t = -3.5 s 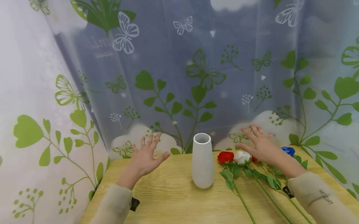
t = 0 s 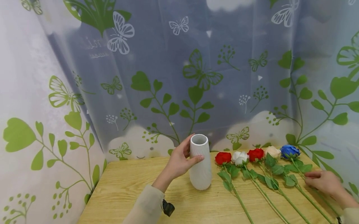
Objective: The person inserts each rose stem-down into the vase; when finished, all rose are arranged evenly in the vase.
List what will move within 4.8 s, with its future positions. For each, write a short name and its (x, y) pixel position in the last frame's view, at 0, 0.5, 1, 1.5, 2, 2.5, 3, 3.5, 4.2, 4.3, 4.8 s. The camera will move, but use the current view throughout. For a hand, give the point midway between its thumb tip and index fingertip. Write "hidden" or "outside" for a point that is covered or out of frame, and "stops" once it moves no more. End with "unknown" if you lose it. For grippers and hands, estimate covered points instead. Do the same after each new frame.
blue rose: (290, 152) (289, 140) (288, 127) (287, 112) (266, 96) (255, 89) (260, 85) (248, 81) (223, 87) (220, 87) (213, 90)

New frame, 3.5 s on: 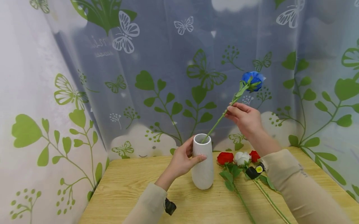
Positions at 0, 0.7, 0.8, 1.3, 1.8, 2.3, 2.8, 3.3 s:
blue rose: (253, 82) (227, 87) (224, 87) (217, 90) (216, 104) (207, 110) (209, 111) (210, 111)
right hand: (227, 107) (212, 120) (210, 122) (207, 123) (206, 125) (205, 126) (206, 127) (207, 128)

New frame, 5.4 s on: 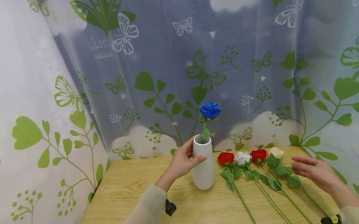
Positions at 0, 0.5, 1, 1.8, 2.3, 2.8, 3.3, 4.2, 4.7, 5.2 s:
peach rose: (275, 153) (275, 153) (275, 153) (278, 155) (278, 154) (278, 153) (281, 138) (261, 105) (267, 97) (271, 93)
right hand: (286, 159) (291, 170) (290, 175) (287, 179) unknown

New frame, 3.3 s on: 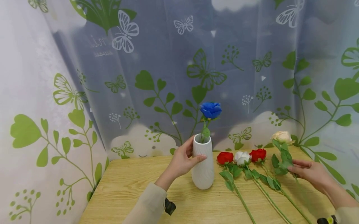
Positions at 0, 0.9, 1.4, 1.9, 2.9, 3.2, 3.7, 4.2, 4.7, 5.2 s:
peach rose: (282, 138) (262, 105) (268, 96) (273, 93) (231, 93) (222, 94) (219, 97) (217, 95) (218, 105) (219, 104)
right hand: (284, 160) (257, 133) (244, 124) (233, 114) (210, 124) (206, 128) (204, 131) (206, 129) (205, 135) (207, 127)

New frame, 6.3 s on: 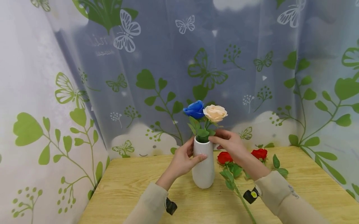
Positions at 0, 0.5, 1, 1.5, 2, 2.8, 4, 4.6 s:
red rose: (259, 154) (259, 154) (259, 154) (259, 154) (259, 154) (259, 154) (265, 156) (269, 143)
right hand: (209, 135) (229, 138) (258, 144) (276, 155) (278, 169) (276, 181) (274, 182) (273, 169)

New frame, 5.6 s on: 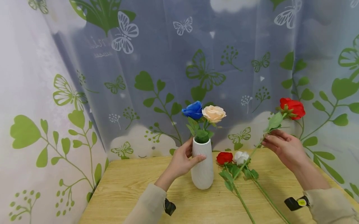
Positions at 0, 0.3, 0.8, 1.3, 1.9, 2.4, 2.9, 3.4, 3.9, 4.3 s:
red rose: (292, 109) (300, 103) (309, 95) (291, 84) (237, 86) (227, 95) (232, 92) (224, 100) (212, 111) (214, 111)
right hand: (264, 134) (259, 126) (252, 113) (239, 113) (210, 123) (207, 131) (210, 127) (213, 118) (207, 128) (206, 128)

